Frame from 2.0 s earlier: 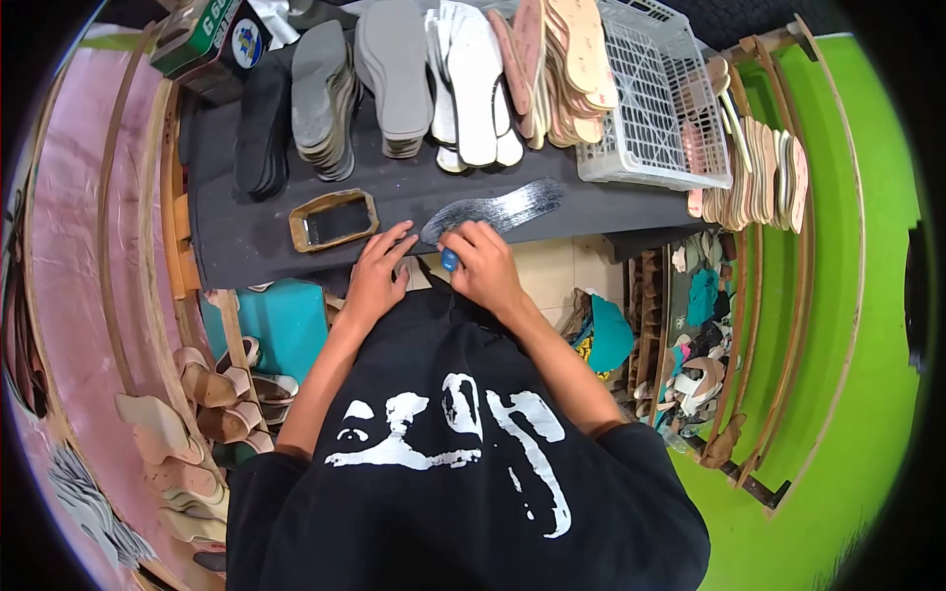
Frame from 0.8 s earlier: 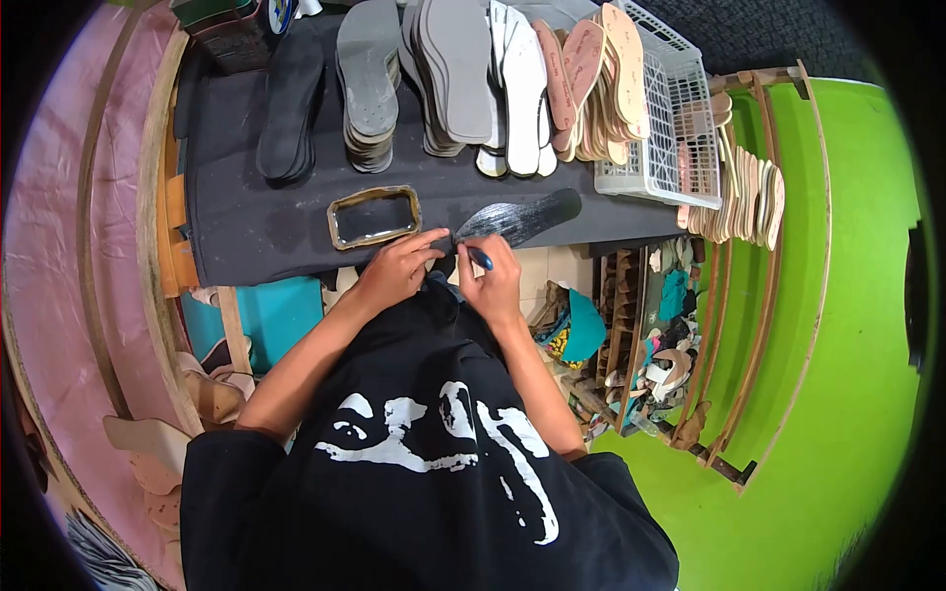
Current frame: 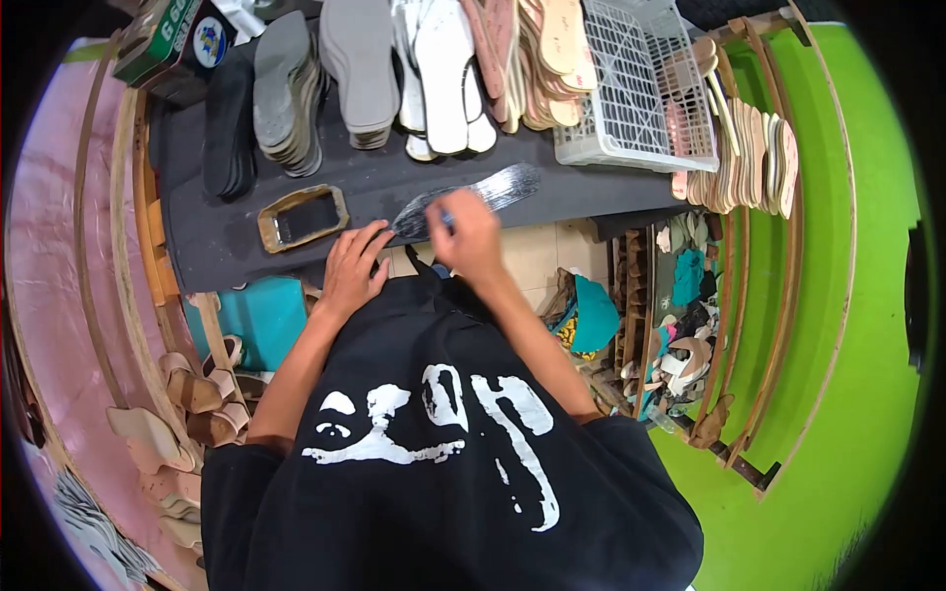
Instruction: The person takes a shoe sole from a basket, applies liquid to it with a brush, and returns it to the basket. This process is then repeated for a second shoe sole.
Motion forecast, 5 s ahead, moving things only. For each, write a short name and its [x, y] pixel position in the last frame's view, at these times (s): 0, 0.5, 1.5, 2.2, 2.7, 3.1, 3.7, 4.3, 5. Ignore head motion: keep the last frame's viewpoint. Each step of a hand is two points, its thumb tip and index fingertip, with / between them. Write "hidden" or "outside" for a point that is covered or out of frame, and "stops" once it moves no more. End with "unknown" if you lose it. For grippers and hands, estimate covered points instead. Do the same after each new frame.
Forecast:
blue-handled brush: [442, 219] [504, 199] [570, 176] [487, 212] [540, 184] [567, 173] [545, 190] [550, 196] [553, 174]
left hand: [384, 262]/[391, 233] [403, 251]/[389, 235] [381, 257]/[390, 236] [368, 270]/[392, 250] [374, 267]/[386, 250] [379, 265]/[386, 253] [377, 266]/[386, 252] stops
right hand: [438, 212]/[443, 207] [499, 193]/[503, 187] [554, 171]/[560, 172] [471, 203]/[476, 202] [523, 185]/[525, 181] [544, 172]/[548, 170] [524, 189]/[527, 187] [526, 191]/[531, 190] [531, 171]/[537, 170]

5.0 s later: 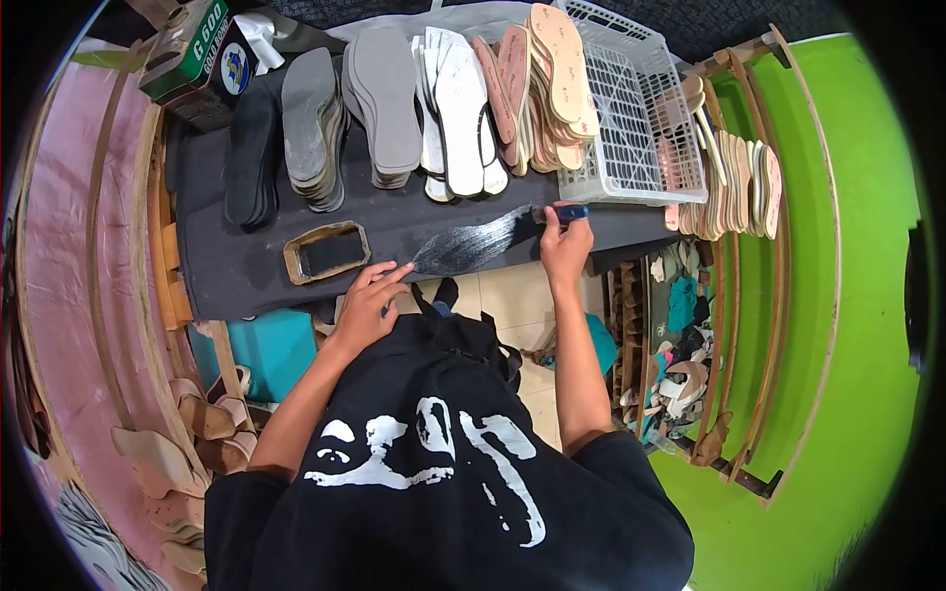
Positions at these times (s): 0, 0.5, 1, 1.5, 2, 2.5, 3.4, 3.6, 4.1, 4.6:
blue-handled brush: [560, 214] [524, 220] [442, 246] [447, 258] [514, 239] [555, 227] [476, 273] [548, 248] [522, 245] [454, 280]
right hand: [540, 212]/[546, 210] [506, 217]/[511, 218] [439, 244]/[443, 238] [452, 251]/[451, 244] [507, 236]/[513, 231] [541, 223]/[547, 222] [463, 275]/[466, 269] [529, 246]/[534, 245] [506, 244]/[512, 241] [451, 276]/[455, 269]

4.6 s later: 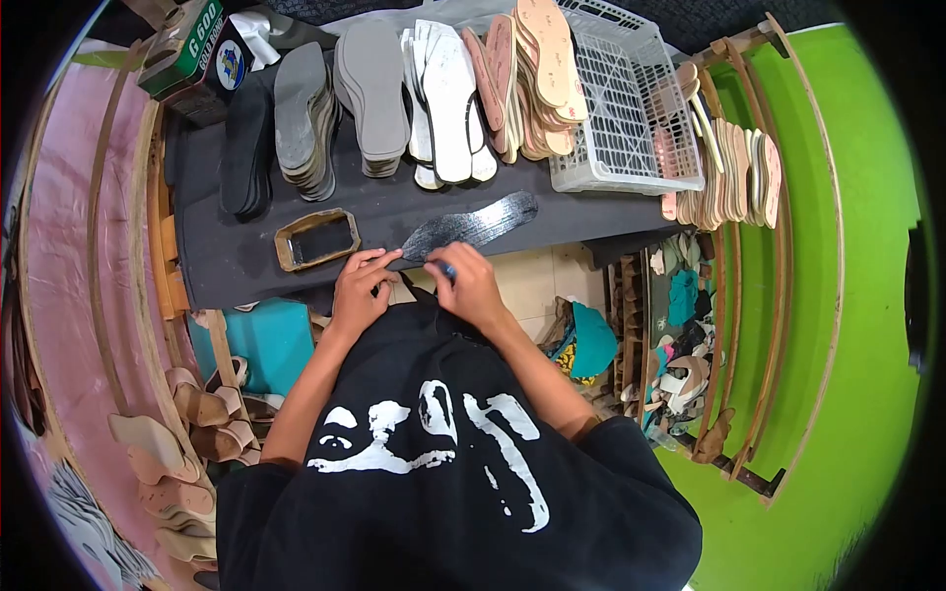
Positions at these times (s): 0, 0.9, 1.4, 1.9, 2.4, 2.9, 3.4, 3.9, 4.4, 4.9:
black shoe sole: [470, 228] [463, 232] [459, 232] [459, 232] [467, 232] [479, 227] [491, 224] [568, 192] [609, 82] [582, 58]
blue-handled brush: [442, 266] [527, 211] [351, 231] [350, 215] stops
left hand: [384, 284]/[391, 280] [385, 287]/[391, 279] [313, 271]/[283, 238] [297, 277]/[286, 251] [426, 278]/[411, 224] [434, 270]/[419, 225] [442, 267]/[432, 217] [506, 229]/[509, 161] [563, 54]/[577, 5] [577, 13]/[591, 6]
right hand: [438, 262]/[442, 255] [514, 207]/[518, 204] [339, 239]/[343, 226] [351, 222]/[355, 184] [523, 201]/[524, 175] [539, 226]/[539, 191] [548, 201]/[548, 185] [659, 188]/[647, 165] [673, 146]/[658, 131] [604, 118]/[594, 111]

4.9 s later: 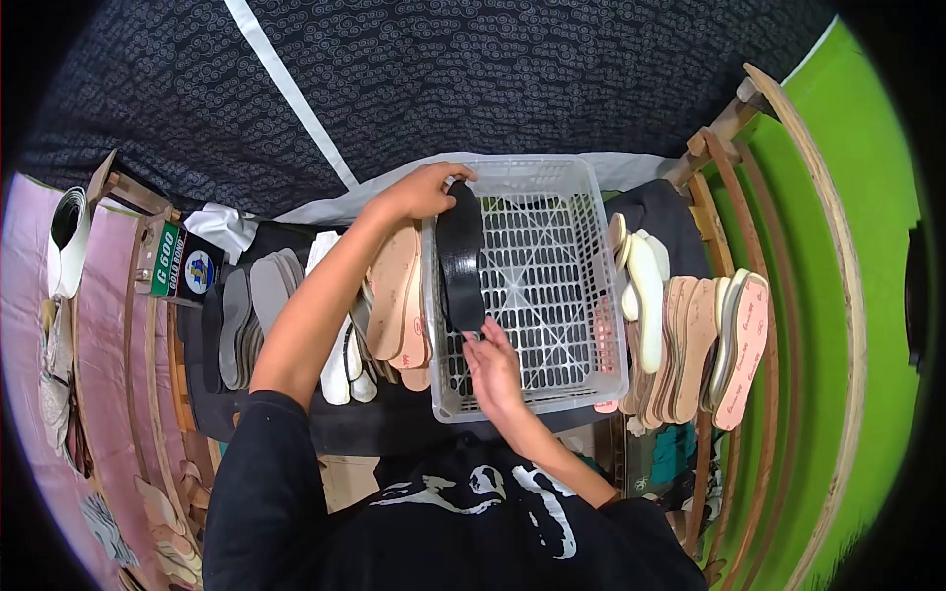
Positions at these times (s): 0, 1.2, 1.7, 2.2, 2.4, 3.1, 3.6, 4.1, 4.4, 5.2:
left hand: [446, 203]/[474, 177] [457, 208]/[476, 210] [451, 204]/[478, 194] [364, 331]/[365, 305] [354, 422]/[354, 410] [366, 465]/[356, 429] [234, 440]/[220, 428] [216, 390]/[200, 371] [206, 384]/[196, 368] [175, 356]/[201, 345]
right hand: [473, 340]/[483, 317] [459, 346]/[483, 307] [457, 340]/[480, 298] [456, 352]/[452, 332] [405, 420]/[395, 409] [378, 457]/[375, 429] [285, 453]/[277, 442] [212, 408]/[220, 374] [209, 401]/[221, 371] [203, 392]/[211, 375]

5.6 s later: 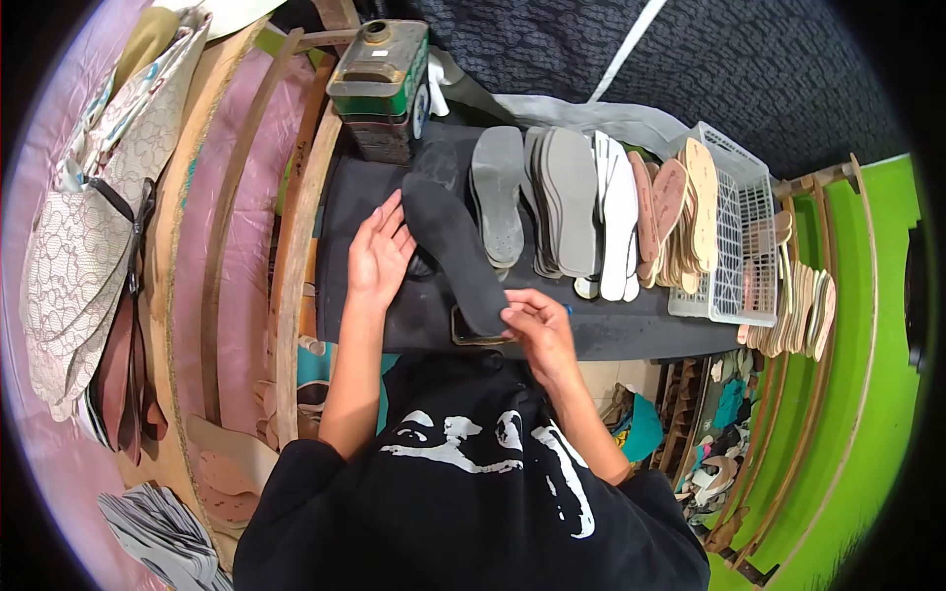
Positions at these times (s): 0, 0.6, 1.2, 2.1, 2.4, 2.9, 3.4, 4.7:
black shoe sole: [455, 254] [593, 346] [575, 335] stops
blue-handled brush: [565, 310] [565, 310] [565, 310] [532, 328] [524, 322] [530, 330] [552, 336] [565, 342]
left hand: [378, 208]/[408, 192] [528, 372]/[541, 353] [522, 362]/[513, 340] [495, 346]/[475, 297] stops
right hand: [503, 312]/[502, 295] [653, 338]/[652, 331] [633, 347]/[635, 331] [529, 329]/[531, 316] [517, 325]/[521, 311] [527, 332]/[531, 320] [551, 335]/[554, 322] [562, 340]/[566, 332]

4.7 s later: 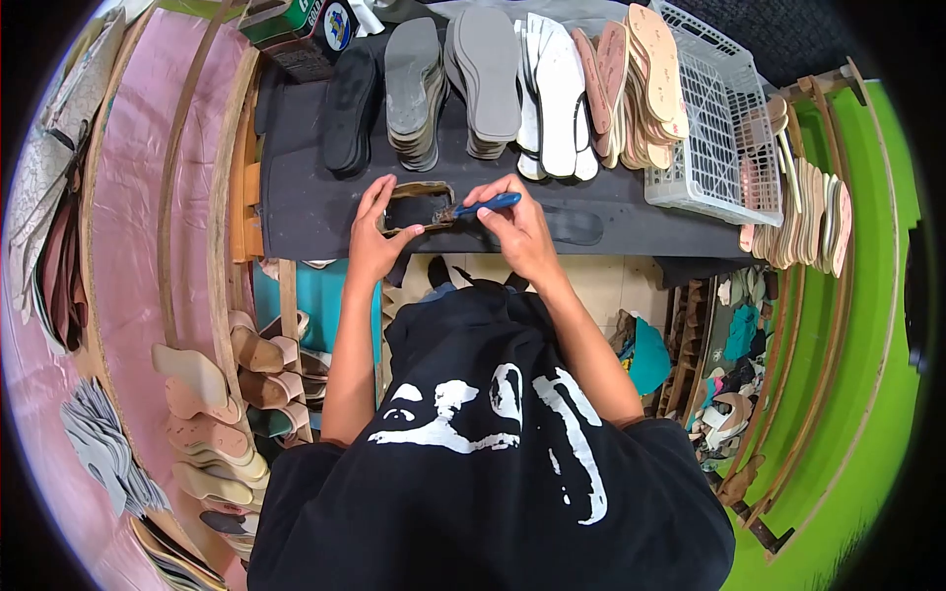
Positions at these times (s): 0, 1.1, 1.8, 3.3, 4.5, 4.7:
blue-handled brush: [479, 207] [579, 220] [600, 218] [536, 205] [518, 205] [505, 215]
left hand: [419, 230]/[394, 176] [493, 276]/[504, 237] [494, 255]/[501, 232] [475, 253]/[473, 245] [475, 242]/[469, 232] [470, 244]/[467, 231]
right hand: [481, 209]/[486, 199] [568, 213]/[575, 214] [588, 210]/[595, 210] [525, 209]/[533, 205] [508, 211]/[515, 206] [493, 225]/[499, 219]

